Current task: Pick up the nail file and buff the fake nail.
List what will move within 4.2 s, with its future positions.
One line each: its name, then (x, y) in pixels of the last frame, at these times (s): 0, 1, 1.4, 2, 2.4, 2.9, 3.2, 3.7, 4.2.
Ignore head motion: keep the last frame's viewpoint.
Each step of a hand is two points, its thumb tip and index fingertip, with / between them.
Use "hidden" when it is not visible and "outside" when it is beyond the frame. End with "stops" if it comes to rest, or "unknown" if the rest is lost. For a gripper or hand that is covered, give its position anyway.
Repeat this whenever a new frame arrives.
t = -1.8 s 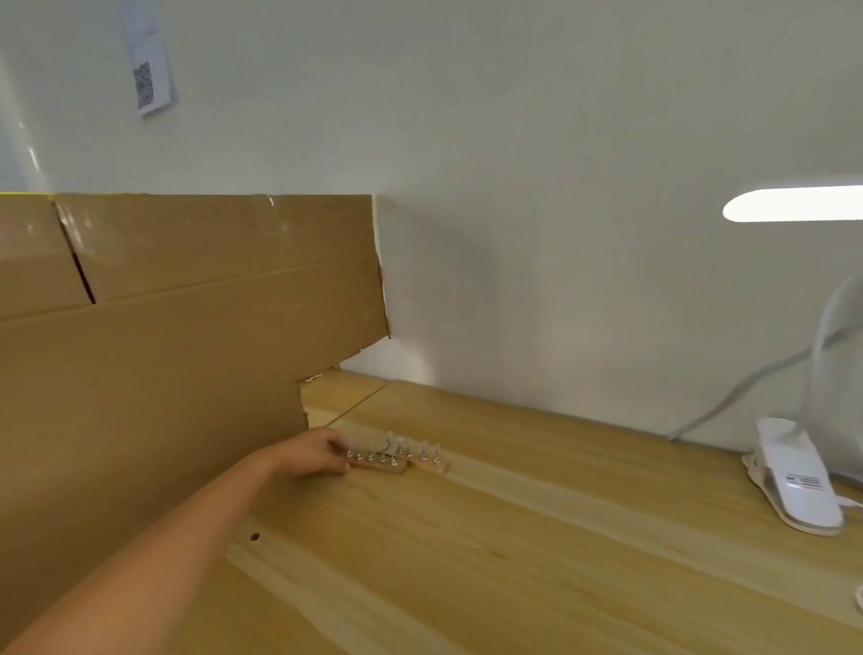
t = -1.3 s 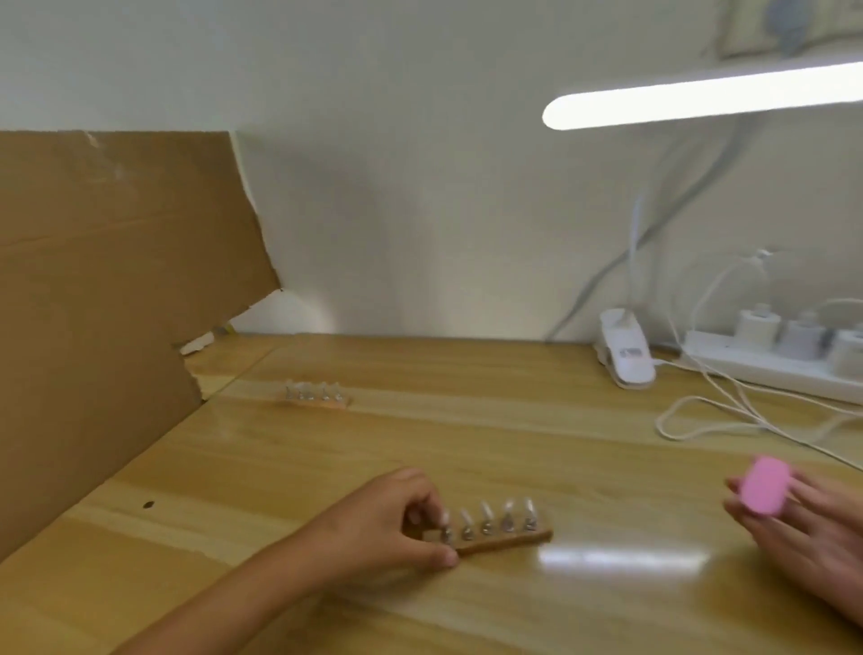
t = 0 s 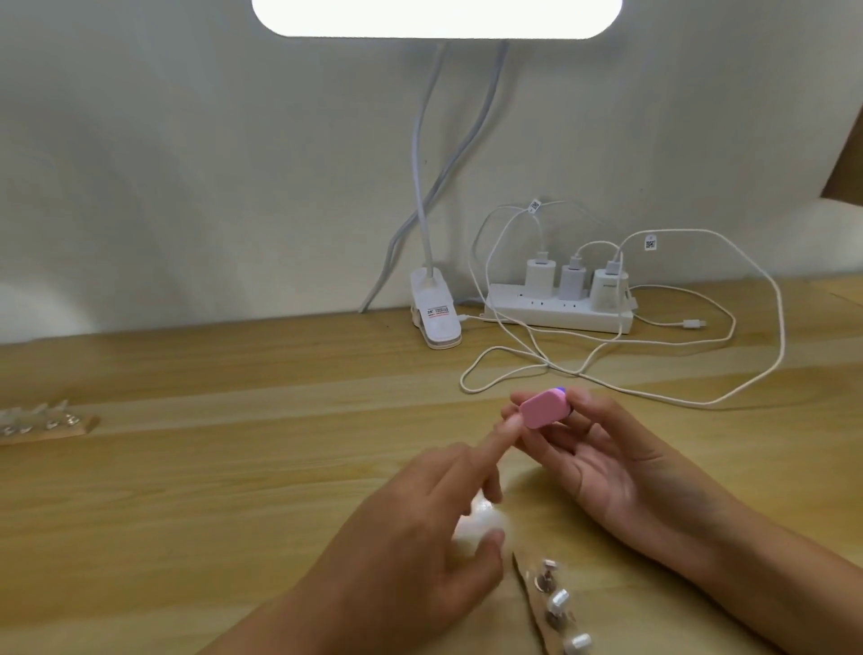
pink and purple nail buffer: (545, 408) (503, 479) (512, 454) (539, 423) (546, 413) (517, 471) (514, 468) (509, 465) (520, 468)
clear fake nail on metal stand: (546, 574) (546, 574) (546, 574) (546, 574) hidden hidden hidden hidden (503, 483)
left hand: (508, 536)/(530, 427) (476, 494)/(511, 427) (461, 496)/(513, 445) (563, 600)/(560, 536) (555, 539)/(534, 528) (504, 493)/(500, 492) (504, 495)/(501, 497) (504, 502)/(502, 501) (507, 498)/(497, 503)
right hand: (568, 400)/(510, 402) (498, 516)/(504, 383) (504, 494)/(522, 367) (568, 389)/(519, 415) (581, 402)/(514, 421) (514, 494)/(502, 429) (515, 498)/(497, 441) (514, 479)/(492, 450) (534, 465)/(513, 451)

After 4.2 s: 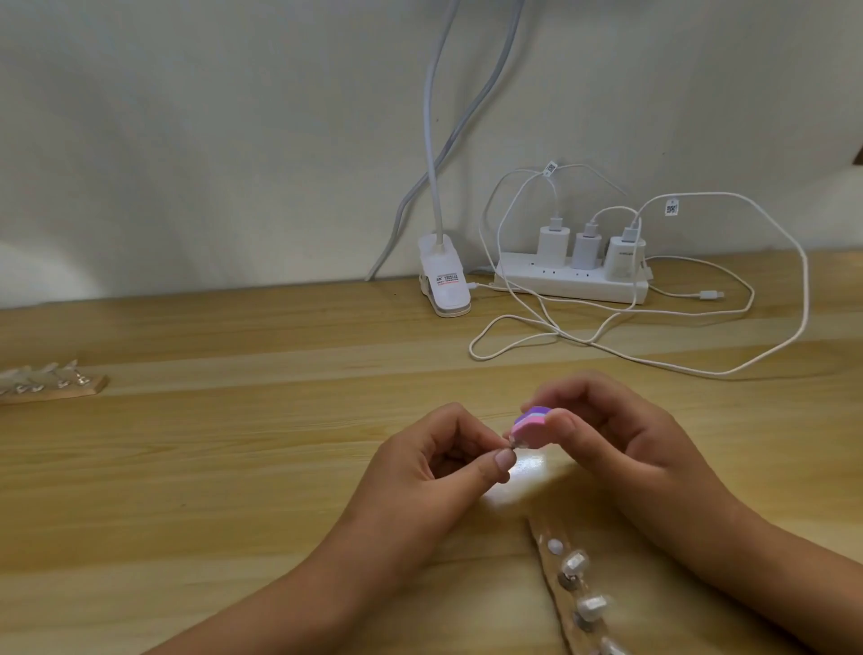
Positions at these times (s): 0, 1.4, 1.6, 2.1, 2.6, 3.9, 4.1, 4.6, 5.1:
pink and purple nail buffer: (533, 427) (516, 430) (519, 430) (527, 437) (523, 430) (532, 426) (526, 424) (530, 447) (526, 439)
right hand: (548, 423)/(526, 412) (534, 442)/(517, 426) (535, 446)/(520, 425) (532, 452)/(522, 423) (523, 448)/(520, 414) (539, 431)/(526, 423) (538, 440)/(526, 419) (523, 468)/(526, 422) (521, 463)/(528, 418)

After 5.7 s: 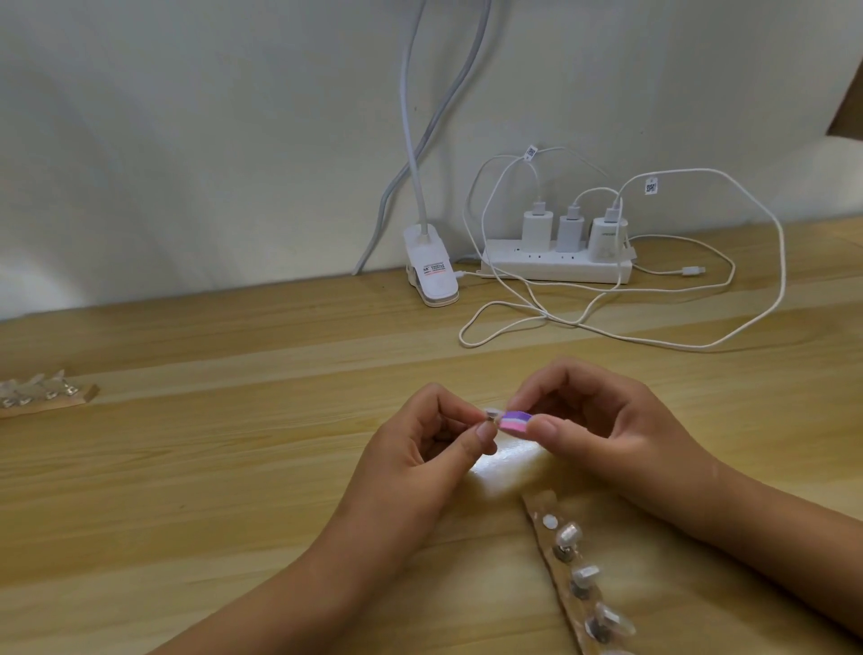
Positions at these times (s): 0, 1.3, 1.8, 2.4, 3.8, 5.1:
pink and purple nail buffer: (516, 424) (521, 408) (516, 411) (518, 410) (523, 410) (531, 388)
clear fake nail on metal stand: (492, 416) (510, 431) (508, 430) (509, 429) (508, 424) (489, 403)
left hand: (496, 430)/(490, 433) (518, 451)/(505, 442) (515, 446)/(472, 420) (515, 447)/(501, 444) (508, 440)/(489, 443) (494, 424)/(495, 411)
right hand: (525, 421)/(511, 410) (526, 393)/(514, 407) (533, 400)/(512, 412) (528, 400)/(514, 409) (531, 400)/(514, 403) (550, 386)/(526, 373)

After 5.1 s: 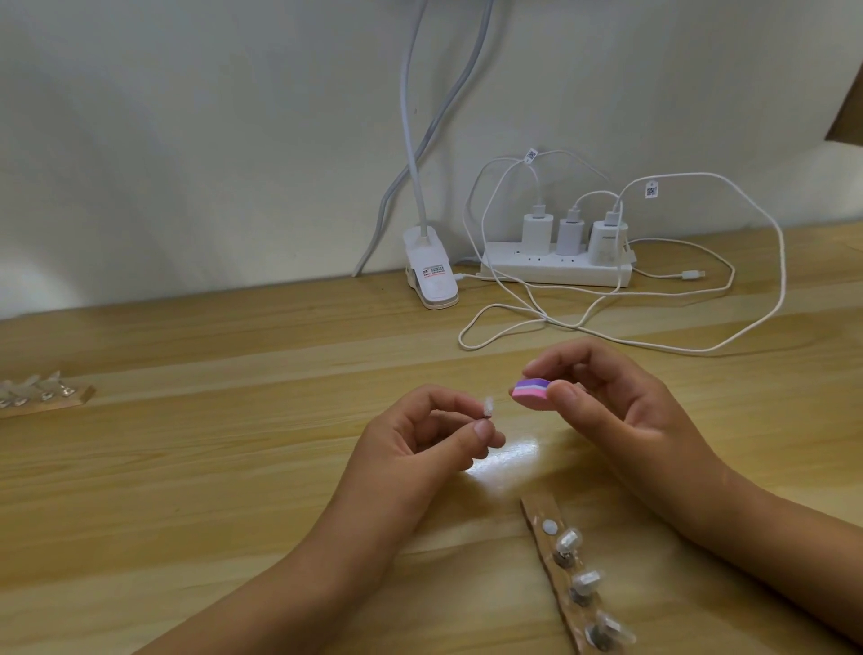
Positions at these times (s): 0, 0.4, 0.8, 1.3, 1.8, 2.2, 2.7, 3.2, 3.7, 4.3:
pink and purple nail buffer: (531, 393) (514, 414) (512, 419) (505, 421) (515, 433) (507, 420) (516, 433) (514, 435) (515, 422) (515, 421)
clear fake nail on metal stand: (488, 408) (495, 421) (495, 433) (505, 437) (505, 437) (505, 437) (493, 431) (491, 431) (494, 430) (506, 435)
left hand: (494, 429)/(495, 416) (504, 445)/(491, 437) (507, 447)/(489, 445) (518, 453)/(500, 450) (516, 455)/(505, 458) (514, 455)/(504, 454) (508, 442)/(495, 444) (507, 444)/(487, 446) (511, 443)/(494, 444) (513, 454)/(500, 453)
right hand: (550, 391)/(526, 377) (529, 421)/(509, 406) (518, 439)/(509, 404) (522, 430)/(504, 418) (516, 444)/(504, 420) (513, 432)/(507, 419) (510, 457)/(511, 406) (507, 454)/(508, 407) (520, 434)/(506, 409) (526, 418)/(506, 409)

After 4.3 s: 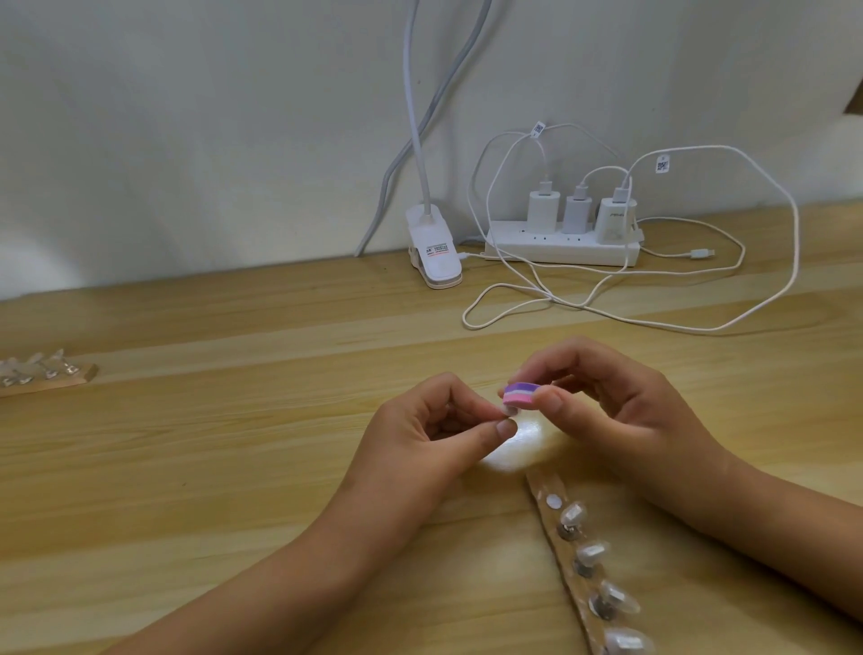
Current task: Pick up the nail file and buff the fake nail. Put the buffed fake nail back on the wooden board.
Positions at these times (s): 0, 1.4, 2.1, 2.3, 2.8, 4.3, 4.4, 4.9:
pink and purple nail buffer: (520, 396) (521, 404) (513, 396) (513, 395) (527, 367) (550, 339) (537, 353) (522, 389)
clear fake nail on metal stand: (511, 411) (514, 420) (511, 413) (509, 410) (494, 393) (556, 490) stops
clear fake nail on metal stand: (570, 520) (570, 520) (570, 520) (570, 520) (570, 520) (485, 393) (493, 403) (510, 407)
left hand: (518, 429)/(505, 428) (520, 434)/(517, 427) (520, 429)/(511, 424) (517, 430)/(506, 429) (517, 420)/(499, 409) (529, 422)/(502, 417) (529, 424)/(509, 408) (514, 424)/(515, 424)
right hand: (533, 392)/(512, 384) (529, 400)/(509, 393) (525, 396)/(511, 400) (526, 395)/(512, 397) (527, 376)/(522, 367) (556, 343)/(546, 332) (545, 363)/(531, 340) (521, 405)/(511, 365)

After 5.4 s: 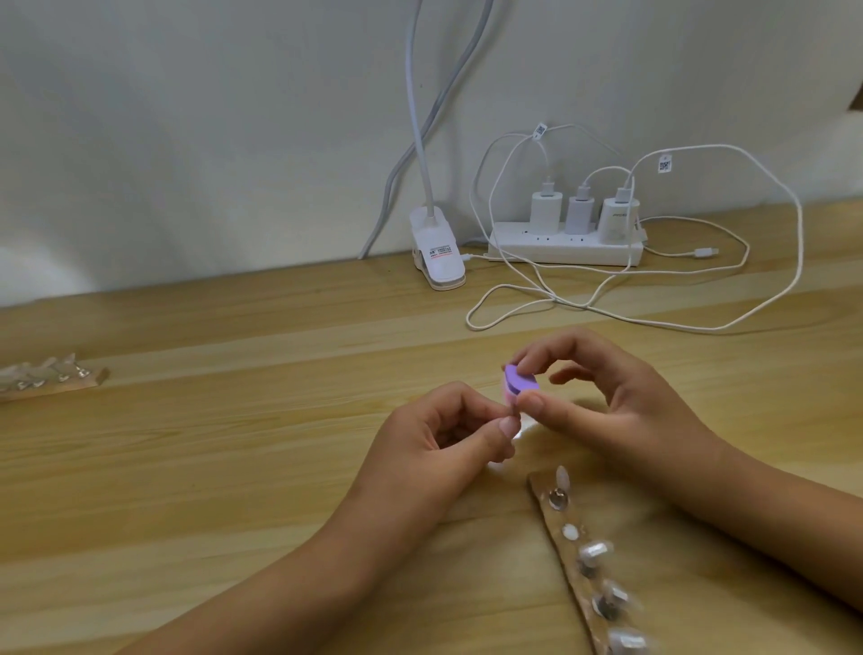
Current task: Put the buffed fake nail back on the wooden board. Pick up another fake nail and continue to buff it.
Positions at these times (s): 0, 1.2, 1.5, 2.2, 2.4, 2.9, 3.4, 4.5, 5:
pink and purple nail buffer: (519, 384) (515, 401) (513, 391) (524, 382) (529, 385) (527, 387) (517, 396) (522, 387) (528, 381)
left hand: (520, 425)/(518, 434) (518, 426)/(513, 442) (514, 422)/(513, 432) (524, 419)/(505, 407) (526, 430)/(506, 429) (529, 433)/(511, 430) (527, 430)/(505, 431) (522, 427)/(501, 426) (517, 422)/(509, 409)
right hand: (528, 406)/(521, 377) (515, 425)/(513, 391) (516, 403)/(514, 391) (546, 378)/(522, 376) (536, 373)/(524, 385) (531, 385)/(524, 388) (523, 389)/(519, 392) (528, 393)/(517, 386) (529, 380)/(517, 378)

